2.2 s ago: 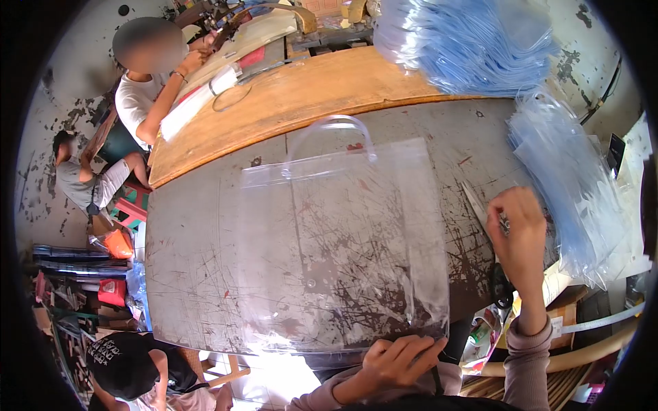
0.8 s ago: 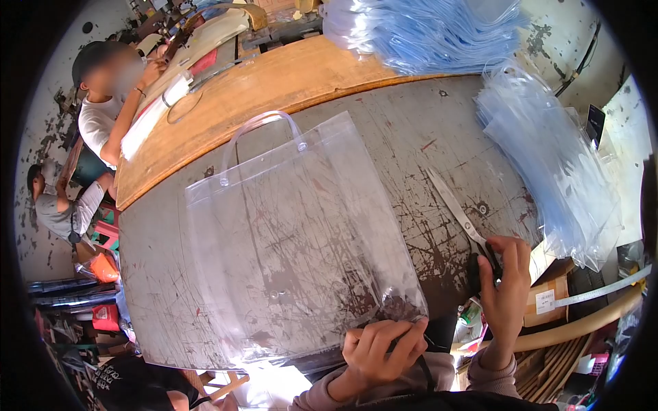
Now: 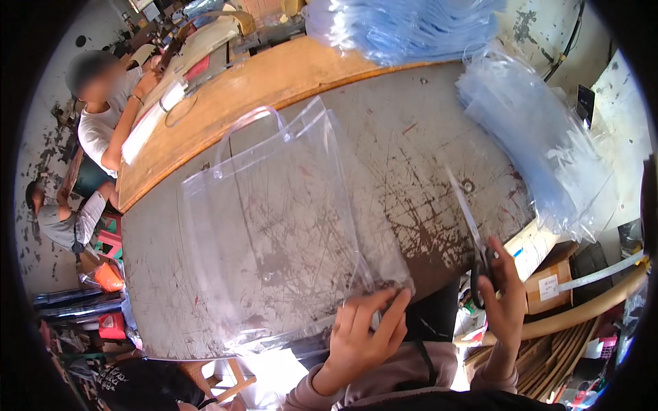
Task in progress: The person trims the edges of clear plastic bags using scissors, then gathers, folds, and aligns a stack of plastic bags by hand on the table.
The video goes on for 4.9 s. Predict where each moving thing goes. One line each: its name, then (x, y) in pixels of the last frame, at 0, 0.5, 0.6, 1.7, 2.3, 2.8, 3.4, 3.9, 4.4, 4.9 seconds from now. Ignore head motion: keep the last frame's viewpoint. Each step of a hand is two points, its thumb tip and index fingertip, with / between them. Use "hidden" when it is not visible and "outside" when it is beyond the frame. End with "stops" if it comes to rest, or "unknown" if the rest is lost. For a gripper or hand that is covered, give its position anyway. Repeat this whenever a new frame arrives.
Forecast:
black-handled scissors: (477, 242) (427, 328) (426, 329) (425, 310) (424, 305) stops
left hand: (392, 316)/(403, 296) (388, 317)/(402, 299) (389, 316)/(404, 298) (395, 317)/(411, 295) (396, 318)/(410, 297) (394, 313)/(409, 292) (403, 312)/(408, 293) (405, 315)/(411, 295) (398, 317)/(412, 300) (399, 319)/(413, 304)
right hand: (474, 285)/(491, 242) (424, 368)/(411, 342) (420, 369)/(411, 341) (419, 358)/(415, 322) (421, 355)/(414, 315) (421, 349)/(411, 308) (423, 343)/(414, 305) (419, 350)/(416, 309) (416, 348)/(412, 312) (422, 346)/(414, 306)

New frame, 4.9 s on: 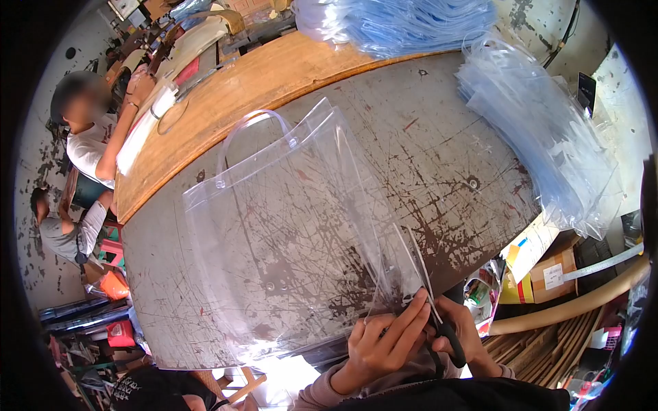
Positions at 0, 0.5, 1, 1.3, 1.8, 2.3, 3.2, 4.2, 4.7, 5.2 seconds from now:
black-handled scissors: (432, 303) (440, 304) (474, 211) (473, 214) (475, 219) (475, 219) (475, 219) (475, 219) (475, 218) (485, 251)
clear plastic bag with handles: (298, 234) (301, 238) (296, 241) (296, 242) (293, 239) (300, 243) (306, 268) (329, 306) (156, 239) (156, 239)
clear plastic bag with handles: hidden hidden hidden hidden hidden hidden hidden (56, 296) (82, 136) (306, 237)
left hand: (406, 322)/(420, 308) (403, 330)/(417, 316) (400, 340)/(417, 329) (397, 342)/(409, 331) (395, 336)/(402, 333) (397, 344)/(410, 337) (401, 383)/(408, 380) (308, 269)/(325, 241) unknown
right hand: (429, 350)/(421, 307) (432, 348)/(437, 301) (481, 258)/(502, 224) (483, 251)/(497, 223) (418, 313)/(411, 298) (431, 312)/(424, 296) (408, 296)/(405, 279) (440, 319)/(443, 312) (483, 253)/(497, 229) (491, 283)/(502, 254)

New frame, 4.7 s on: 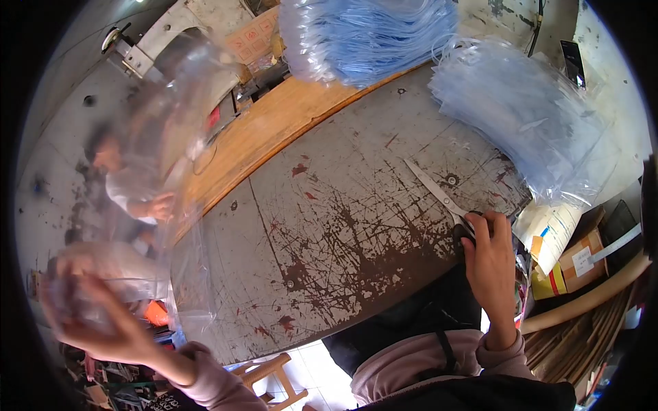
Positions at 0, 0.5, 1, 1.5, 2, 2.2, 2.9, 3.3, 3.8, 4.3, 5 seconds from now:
black-handled scissors: (455, 211) (472, 239) (451, 299) (448, 305) stops
clear plastic bag with handles: (149, 180) (316, 243) (309, 247) stops
left hand: (69, 275)/(46, 285) (425, 313)/(393, 279) (421, 304)/(397, 287) (422, 299)/(410, 293) (419, 295)/(411, 288) (414, 296)/(414, 291) (413, 300)/(415, 298) (411, 298)/(416, 295) (412, 303)/(421, 299) (412, 302)/(420, 298) (393, 376)/(399, 379)
right hand: (466, 240)/(474, 216) (480, 268)/(487, 239) (453, 346)/(449, 303) (435, 345)/(454, 308) (445, 344)/(456, 309) (447, 345)/(450, 314) (434, 344)/(454, 302) (440, 346)/(449, 312) (438, 350)/(448, 317) (439, 349)/(448, 314) (442, 346)/(450, 312)

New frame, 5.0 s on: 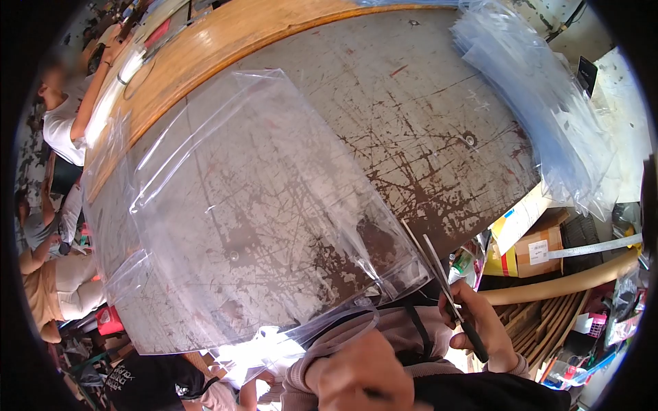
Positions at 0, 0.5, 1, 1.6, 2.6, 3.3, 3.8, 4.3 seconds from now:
left hand: (407, 402)/(418, 408) outside outside outside (407, 286)/(422, 279) (409, 291)/(421, 280) (411, 286)/(419, 284) (409, 287)/(418, 287)

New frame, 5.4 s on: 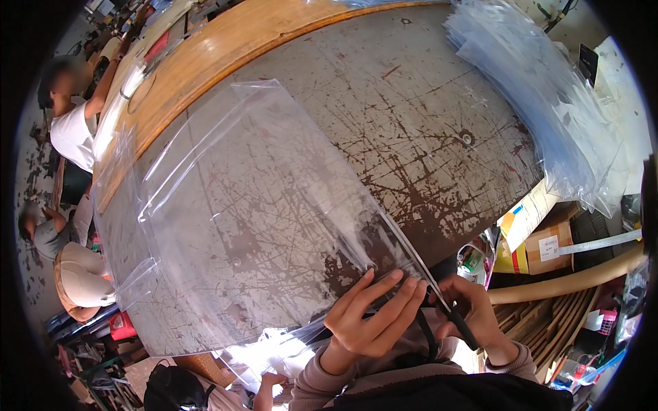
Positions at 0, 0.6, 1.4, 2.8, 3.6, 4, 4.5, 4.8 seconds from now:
black-handled scissors: (434, 288) (434, 287) (461, 169) (466, 174) stops
left hand: (408, 295)/(420, 290) (410, 298)/(421, 293) (405, 326)/(403, 323) unknown
right hand: (430, 339)/(433, 296) (430, 337)/(432, 290) (476, 218)/(498, 183) (430, 311)/(412, 297) (425, 225)/(425, 209) (378, 53)/(371, 40) outside unknown

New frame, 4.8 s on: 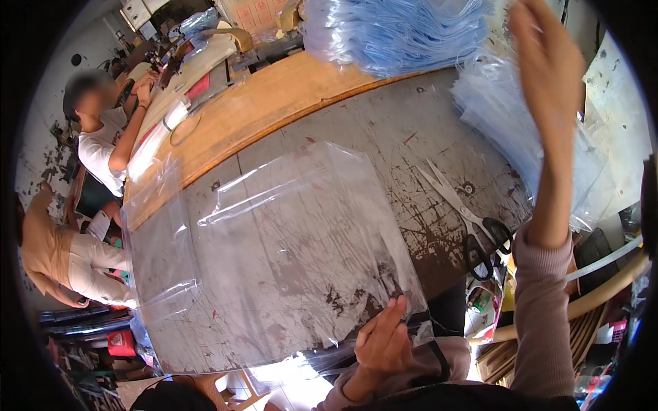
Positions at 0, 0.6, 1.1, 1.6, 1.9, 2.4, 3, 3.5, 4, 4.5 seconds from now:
clear plastic bag with handles: (311, 255) (316, 257) (318, 253) (345, 247) (350, 246) (355, 241) (354, 249) (114, 346) (305, 278) (296, 265)
left hand: (400, 325)/(403, 305) (395, 333)/(400, 334) (424, 335)/(432, 314) (415, 349)/(390, 309) (289, 340)/(266, 325) (326, 340)/(322, 312) (303, 352)/(293, 338) outside/(170, 410) (433, 335)/(384, 324) (394, 337)/(392, 346)
right hand: (515, 13)/(517, 19) (442, 330)/(444, 303) (445, 337)/(436, 318) (453, 311)/(444, 312) (460, 303)/(455, 306) (460, 301)/(453, 303) (465, 295)/(456, 296) (374, 377)/(365, 349) (420, 332)/(414, 309) (422, 323)/(416, 321)

